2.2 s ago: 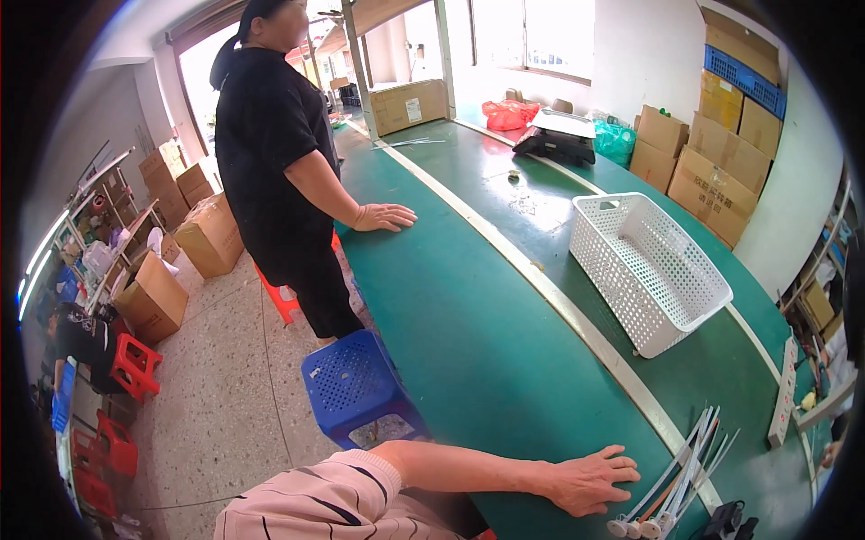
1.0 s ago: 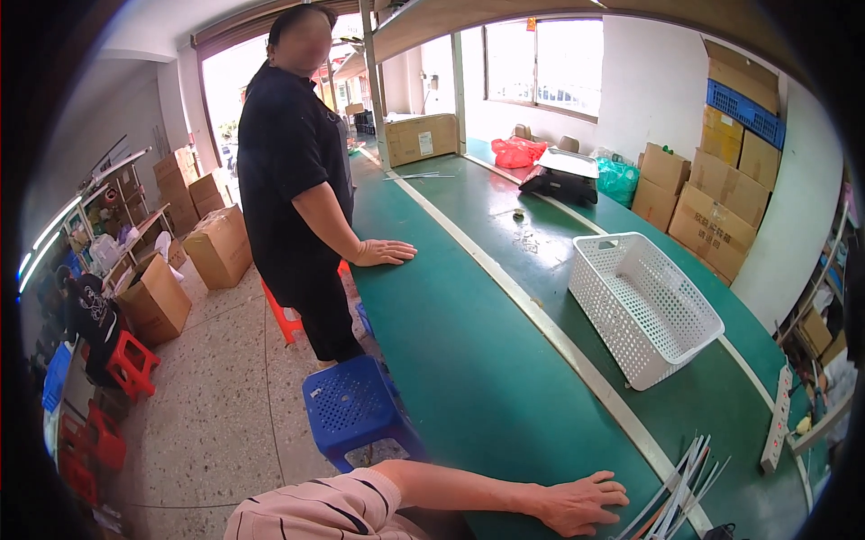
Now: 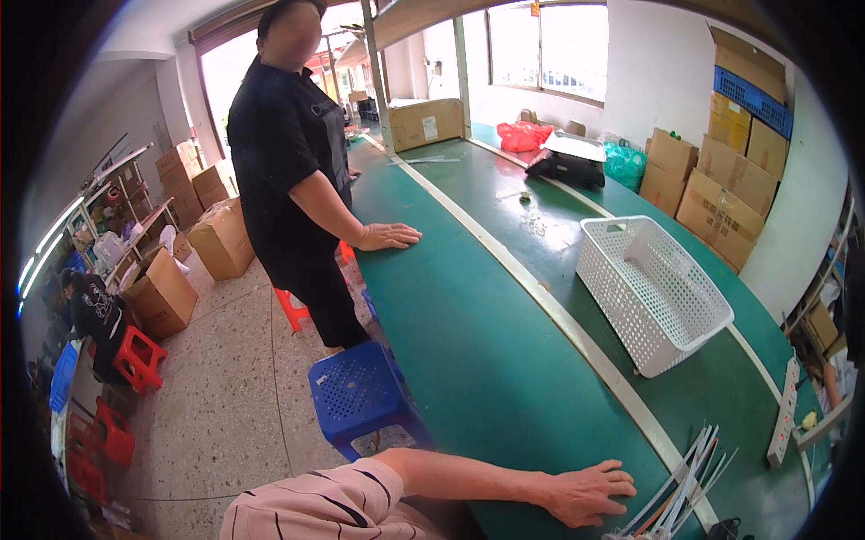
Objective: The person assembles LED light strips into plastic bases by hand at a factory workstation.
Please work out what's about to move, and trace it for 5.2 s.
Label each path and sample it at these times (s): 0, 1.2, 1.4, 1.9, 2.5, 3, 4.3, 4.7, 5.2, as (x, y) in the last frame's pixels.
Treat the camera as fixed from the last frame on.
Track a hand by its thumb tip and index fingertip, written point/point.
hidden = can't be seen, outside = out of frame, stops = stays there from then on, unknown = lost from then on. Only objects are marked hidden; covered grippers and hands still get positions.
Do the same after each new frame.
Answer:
left hand: (593, 527)/(618, 514) (585, 511)/(613, 505) (593, 496)/(621, 492) (607, 489)/(622, 487) (611, 496)/(616, 497) (608, 497)/(614, 499) (607, 503)/(610, 504) stops
right hand: outside outside outside (514, 527)/(526, 527) (528, 525)/(534, 526) (528, 526)/(534, 524) (527, 525)/(532, 526) (522, 529)/(529, 525) (518, 528)/(527, 525)

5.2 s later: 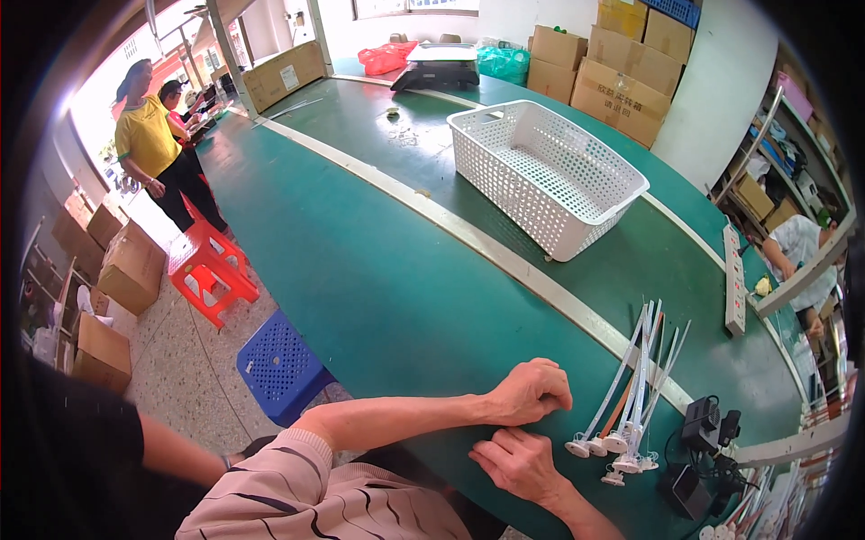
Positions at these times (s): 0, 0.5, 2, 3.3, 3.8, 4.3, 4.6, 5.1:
left hand: (557, 406)/(562, 409) (554, 389)/(560, 390) (546, 385)/(554, 386) (559, 217)/(585, 186) (553, 300)/(571, 272) (548, 304)/(567, 281) (552, 307)/(571, 285) (547, 300)/(564, 279)
right hand: (477, 456)/(483, 451) (479, 451)/(493, 447) (533, 478)/(560, 446) (467, 467)/(475, 446) (567, 539)/(566, 529) outside stops

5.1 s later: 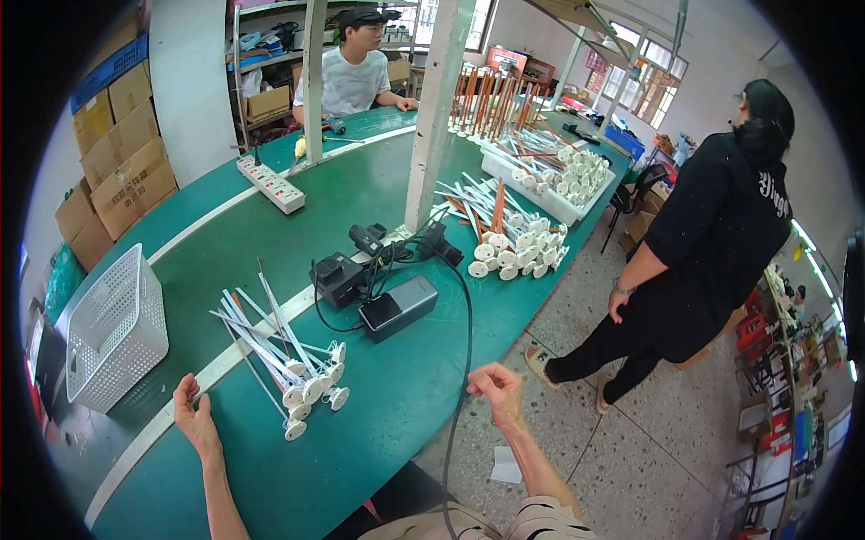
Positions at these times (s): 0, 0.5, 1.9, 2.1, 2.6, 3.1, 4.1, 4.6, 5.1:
left hand: (203, 397)/(190, 375) (199, 394)/(187, 374) outside (295, 526)/(314, 526) (298, 384)/(269, 362) (274, 386)/(258, 363) (239, 388)/(246, 366) (230, 389)/(240, 367) unknown
right hand: (475, 373)/(471, 379) (474, 374)/(469, 379) (491, 361)/(485, 368) (477, 356)/(474, 365) (301, 384)/(309, 347) (402, 363)/(397, 359) (476, 330)/(485, 350) (477, 327)/(484, 348) (473, 327)/(478, 346)

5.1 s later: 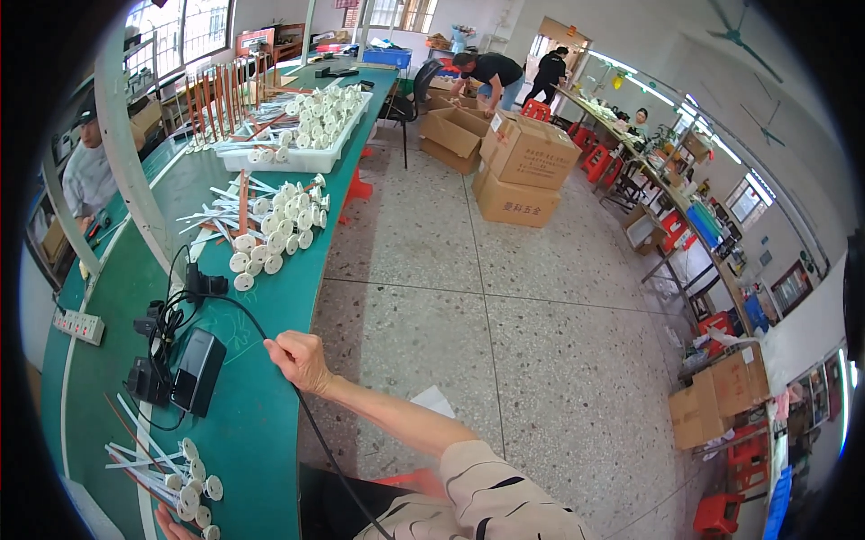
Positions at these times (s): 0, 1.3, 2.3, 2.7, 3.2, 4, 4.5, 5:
bunch of LED strips with white round bases: (165, 472) (165, 472) (165, 472) (165, 472) (169, 476) (174, 461) (171, 461) (165, 454)
right hand: (268, 342)/(287, 354) (296, 323)/(305, 334) (285, 320)/(300, 331) (202, 424)/(194, 417) (164, 488)/(159, 439) (199, 489)/(153, 436) (198, 479)/(151, 441) (191, 472)/(148, 438)

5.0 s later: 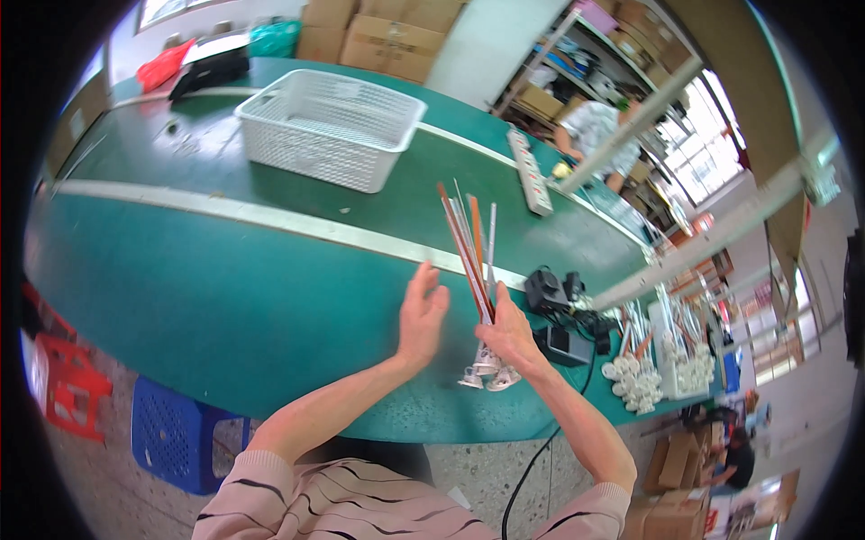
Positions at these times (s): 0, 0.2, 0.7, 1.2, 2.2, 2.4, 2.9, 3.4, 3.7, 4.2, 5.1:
bunch of LED strips with white round bases: (484, 300) (546, 318) (673, 405) (663, 339) (636, 349) stops
left hand: (441, 289)/(424, 264) (420, 284)/(410, 263) (420, 288)/(410, 264) (423, 298)/(417, 274) (425, 300)/(423, 280) (425, 300)/(423, 280) (428, 297)/(423, 275) (388, 271)/(388, 256) (403, 277)/(401, 260) (405, 279)/(403, 261) (427, 297)/(424, 275)
right hand: (480, 331)/(496, 283) (539, 366)/(552, 305) (659, 417)/(670, 396) (655, 354)/(657, 353) (625, 352)/(633, 348) (629, 347)/(638, 349) (549, 349)/(559, 328) (412, 329)/(410, 311) (496, 353)/(501, 330) (597, 409)/(595, 404) (577, 420)/(577, 414)

